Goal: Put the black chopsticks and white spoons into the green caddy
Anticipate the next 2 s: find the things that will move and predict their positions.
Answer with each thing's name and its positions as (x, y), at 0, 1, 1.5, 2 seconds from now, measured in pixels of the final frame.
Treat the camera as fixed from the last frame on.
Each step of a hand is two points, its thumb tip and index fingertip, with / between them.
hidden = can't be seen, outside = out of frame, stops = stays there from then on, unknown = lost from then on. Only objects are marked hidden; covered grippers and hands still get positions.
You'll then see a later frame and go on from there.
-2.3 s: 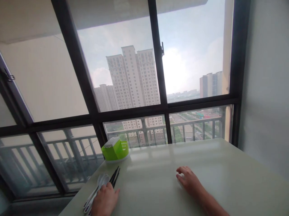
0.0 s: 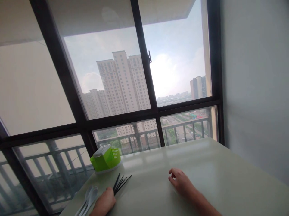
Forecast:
pair of black chopsticks: (115, 189) (152, 179) (163, 175) hidden
pair of black chopsticks: (116, 190) (153, 179) (164, 175) hidden
pair of black chopsticks: (118, 190) (154, 179) (164, 175) hidden
left hand: (110, 200)/(113, 197) (160, 175)/(158, 182) (170, 183)/(172, 192) (170, 183)/(171, 188)
right hand: (171, 178)/(169, 176) (171, 177)/(170, 175) (162, 180)/(160, 178) unknown

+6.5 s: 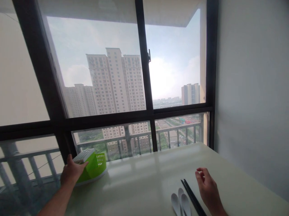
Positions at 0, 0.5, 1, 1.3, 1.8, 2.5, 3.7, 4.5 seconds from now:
green plastic caddy: (91, 166) (149, 156) (177, 157) stops
pair of black chopsticks: (193, 199) (193, 199) (193, 199) (193, 199) (193, 199) (196, 200) (189, 177) (157, 191)
left hand: (88, 159)/(71, 156) (146, 149)/(136, 141) (180, 152)/(172, 143) (180, 155)/(174, 144) (151, 181)/(149, 178) (148, 190)/(147, 198) (149, 190)/(149, 197) (157, 208)/(160, 209)
right hand: (197, 173)/(197, 172) (196, 173)/(196, 172) (196, 173)/(196, 172) (195, 173)/(195, 173) (189, 183)/(192, 188) (196, 194)/(194, 196) (190, 178)/(189, 179) (155, 182)/(156, 182)

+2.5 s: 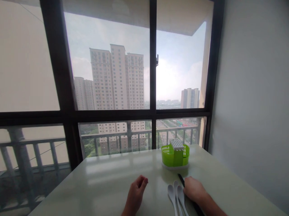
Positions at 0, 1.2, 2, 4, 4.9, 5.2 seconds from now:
pair of black chopsticks: (189, 192) (184, 172) (156, 181) (168, 145) stops
pair of black chopsticks: (190, 196) (190, 196) (190, 196) (190, 196) (186, 186) (185, 183)
left hand: (148, 179)/(147, 187) (149, 180)/(148, 186) (155, 196)/(157, 197) (153, 188)/(155, 191) stops
right hand: (189, 188)/(187, 189) (185, 172)/(184, 173) (156, 172)/(156, 172) (173, 137)/(173, 138) unknown

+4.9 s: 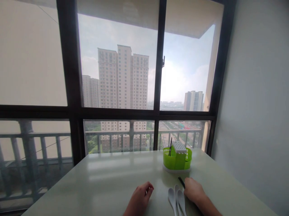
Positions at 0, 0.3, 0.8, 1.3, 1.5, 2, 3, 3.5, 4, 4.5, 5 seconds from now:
pair of black chopsticks: (187, 189) (186, 187) (168, 176) (157, 184) (157, 183) (172, 138) (170, 145) stops
pair of black chopsticks: (189, 194) (189, 194) (189, 194) (189, 194) (189, 194) (189, 194) (189, 194) (189, 194) (192, 191) (160, 179) (158, 183)
left hand: (152, 189)/(153, 192) (152, 188)/(153, 193) (156, 191)/(157, 186) (156, 198)/(157, 199) (155, 197)/(157, 200) (153, 189)/(155, 183) (152, 190)/(155, 188) (153, 189)/(155, 189) (152, 188)/(154, 191) (158, 195)/(158, 193) (156, 201)/(158, 202)

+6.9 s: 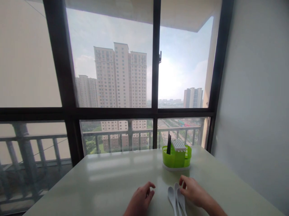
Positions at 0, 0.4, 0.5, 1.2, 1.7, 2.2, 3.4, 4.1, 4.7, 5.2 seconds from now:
white soup spoon: (182, 200) (183, 197) (187, 193) (173, 150) stops
white soup spoon: (177, 194) (177, 194) (177, 194) (177, 194) (177, 194) (177, 192) (172, 152) stops
white soup spoon: (172, 199) (172, 199) (172, 199) (172, 199) (172, 199) (172, 199) (172, 199) (173, 198) (170, 142) (170, 151)
right hand: (183, 190)/(180, 186) (182, 188)/(181, 187) (183, 178)/(183, 179) (177, 150)/(174, 151) (176, 162)/(172, 160) (178, 183)/(176, 182) (175, 153)/(169, 150) (176, 193)/(171, 187) (175, 139)/(172, 138) (173, 152)/(168, 150)

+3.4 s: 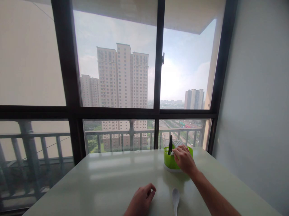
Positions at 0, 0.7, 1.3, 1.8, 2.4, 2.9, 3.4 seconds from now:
green plastic caddy: (177, 158) (177, 158) (177, 158) (177, 158) (177, 158) (181, 156) (198, 150)
white soup spoon: (176, 200) (174, 198) (173, 142) (172, 151) (175, 150) stops
right hand: (176, 154)/(171, 151) (177, 194)/(172, 188) (177, 140)/(174, 139) (174, 152)/(169, 150) (177, 147)/(185, 140) (182, 146)/(189, 141) (199, 140)/(206, 136)

